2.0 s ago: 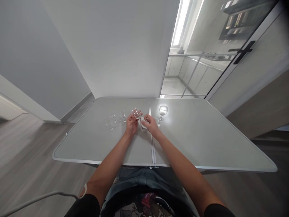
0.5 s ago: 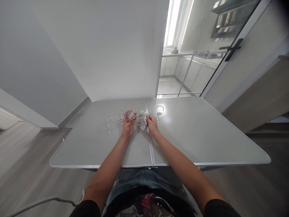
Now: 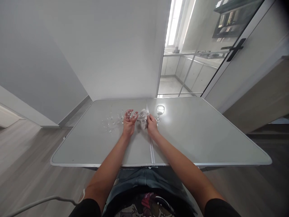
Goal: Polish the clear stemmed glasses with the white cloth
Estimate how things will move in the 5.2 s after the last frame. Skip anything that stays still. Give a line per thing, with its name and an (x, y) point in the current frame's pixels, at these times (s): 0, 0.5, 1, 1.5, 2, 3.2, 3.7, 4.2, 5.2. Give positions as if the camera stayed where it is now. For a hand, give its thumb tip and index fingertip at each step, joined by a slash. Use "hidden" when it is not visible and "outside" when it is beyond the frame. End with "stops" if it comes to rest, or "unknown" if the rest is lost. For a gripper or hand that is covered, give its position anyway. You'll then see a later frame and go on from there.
white cloth: (143, 119) (142, 121) (141, 121) (141, 121) (139, 126) (145, 124) (174, 116) (172, 124) (170, 125)
clear stemmed glass: (134, 116) (133, 116) (132, 116) (132, 116) (132, 115) (141, 118) (180, 103) (168, 114) (166, 114)
left hand: (134, 118)/(130, 111) (136, 118)/(130, 111) (135, 118)/(129, 111) (135, 118)/(129, 111) (135, 118)/(128, 110) (140, 125)/(139, 111) (139, 118)/(143, 117) (142, 119)/(145, 119) (144, 120)/(146, 119)
right hand: (147, 115)/(145, 118) (146, 115)/(145, 118) (145, 115)/(145, 119) (145, 115)/(145, 119) (141, 120)/(142, 123) (143, 121)/(142, 122) (175, 107)/(175, 109) (167, 116)/(168, 116) (166, 117)/(167, 116)

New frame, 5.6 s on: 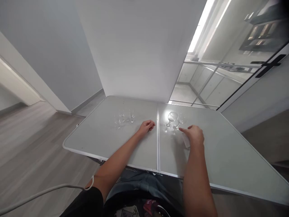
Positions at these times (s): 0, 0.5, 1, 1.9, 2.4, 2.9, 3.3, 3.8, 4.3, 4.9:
white cloth: (186, 140) (142, 126) (145, 123) (157, 128) (159, 118) (155, 125) (158, 117) (154, 124) (151, 125) (148, 123)
clear stemmed glass: (131, 117) (131, 117) (136, 115) (147, 117) (144, 117) (145, 118) (147, 118) (148, 121) (146, 121) (145, 120)
left hand: (154, 122)/(155, 127) (144, 117)/(147, 119) (145, 118)/(147, 117) (142, 116)/(144, 113) (139, 115)/(140, 112) (141, 115)/(141, 113) (147, 118)/(146, 114) (147, 118)/(148, 117) (142, 115)/(144, 116) (140, 115)/(142, 118)
right hand: (181, 129)/(188, 129) (140, 117)/(140, 111) (141, 114)/(142, 115) (161, 127)/(157, 118) (161, 119)/(165, 124) (158, 122)/(159, 123) (158, 122)/(160, 122) (155, 128)/(156, 121) (156, 122)/(154, 117) (150, 130)/(149, 129)

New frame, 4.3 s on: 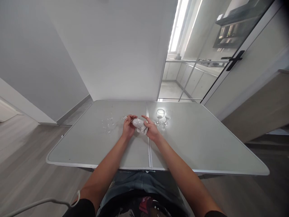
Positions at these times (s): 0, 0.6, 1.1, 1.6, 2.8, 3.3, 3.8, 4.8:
white cloth: (140, 125) (137, 123) (142, 123) (140, 121) (143, 122) (140, 120) (144, 120) (153, 122)
clear stemmed glass: (135, 122) (133, 121) (137, 119) (136, 118) (137, 120) (135, 118) (137, 120) (146, 126)
left hand: (130, 116)/(133, 117) (129, 116)/(131, 119) (135, 118)/(137, 116) (134, 117)/(137, 115) (135, 118)/(137, 116) (133, 117)/(136, 116) (134, 117)/(137, 117) (144, 129)/(146, 132)
right hand: (144, 121)/(142, 117) (140, 129)/(138, 129) (146, 120)/(148, 120) (144, 128)/(143, 125) (147, 124)/(149, 118) (145, 126)/(144, 120) (147, 125)/(148, 118) (159, 121)/(158, 119)

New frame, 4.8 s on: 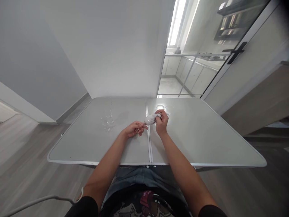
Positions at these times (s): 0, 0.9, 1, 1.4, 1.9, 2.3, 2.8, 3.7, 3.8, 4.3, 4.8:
white cloth: (153, 119) (148, 112) (148, 112) (148, 115) (150, 114) (147, 107) (145, 117) (147, 113) (148, 112) (143, 112) (152, 119)
clear stemmed glass: (146, 122) (144, 117) (145, 118) (146, 119) (147, 117) (145, 115) (145, 119) (144, 115) (144, 114) (146, 118) (148, 120)
left hand: (143, 125)/(146, 129) (141, 120)/(143, 124) (142, 122)/(144, 126) (142, 121)/(142, 128) (143, 120)/(144, 125) (141, 118)/(143, 123) (145, 123)/(143, 129) (140, 118)/(143, 122) (140, 118)/(142, 122) (142, 122)/(139, 128) (145, 124)/(145, 126)
right hand: (158, 117)/(157, 115) (161, 111)/(154, 112) unknown

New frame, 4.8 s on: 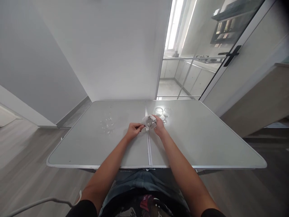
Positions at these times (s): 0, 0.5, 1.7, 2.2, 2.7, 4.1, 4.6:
white cloth: (151, 122) (150, 119) (141, 125) (141, 126) (139, 126) hidden (138, 123)
clear stemmed glass: (147, 123) (146, 119) (139, 116) (137, 118) (134, 119) stops
left hand: (144, 126)/(144, 128) (143, 123)/(144, 127) (139, 121)/(140, 124) (135, 119)/(137, 115) (134, 119)/(135, 115) stops
right hand: (151, 115)/(150, 119) (152, 115)/(149, 119) (141, 121)/(140, 121) (142, 123)/(140, 125) (138, 125)/(139, 125) unknown

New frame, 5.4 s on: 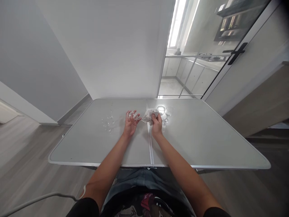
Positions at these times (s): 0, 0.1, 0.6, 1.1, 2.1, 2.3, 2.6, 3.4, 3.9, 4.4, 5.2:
white cloth: (152, 116) (153, 115) (147, 115) (146, 115) (141, 118) (144, 116) (141, 118) (141, 119) (143, 118) (141, 119) (147, 124)
clear stemmed glass: (136, 117) (136, 116) (135, 116) (135, 116) (131, 115) (134, 116) (131, 116) (131, 116) (131, 116) (133, 116) (134, 117)
left hand: (133, 118)/(131, 111) (133, 117)/(130, 112) (131, 116)/(129, 112) (131, 116)/(129, 112) (129, 115)/(126, 112) (130, 115)/(127, 112) (129, 116)/(126, 112) (129, 116)/(125, 112) (128, 115)/(124, 111) (133, 116)/(130, 112) (134, 116)/(131, 111)
right hand: (153, 114)/(152, 114) (154, 115)/(153, 115) (147, 117)/(146, 115) (145, 121)/(144, 112) (143, 123)/(141, 113) (145, 121)/(143, 113) (143, 122)/(141, 113) (142, 122)/(139, 121) (145, 122)/(143, 117) (144, 122)/(139, 118) (142, 121)/(143, 121)

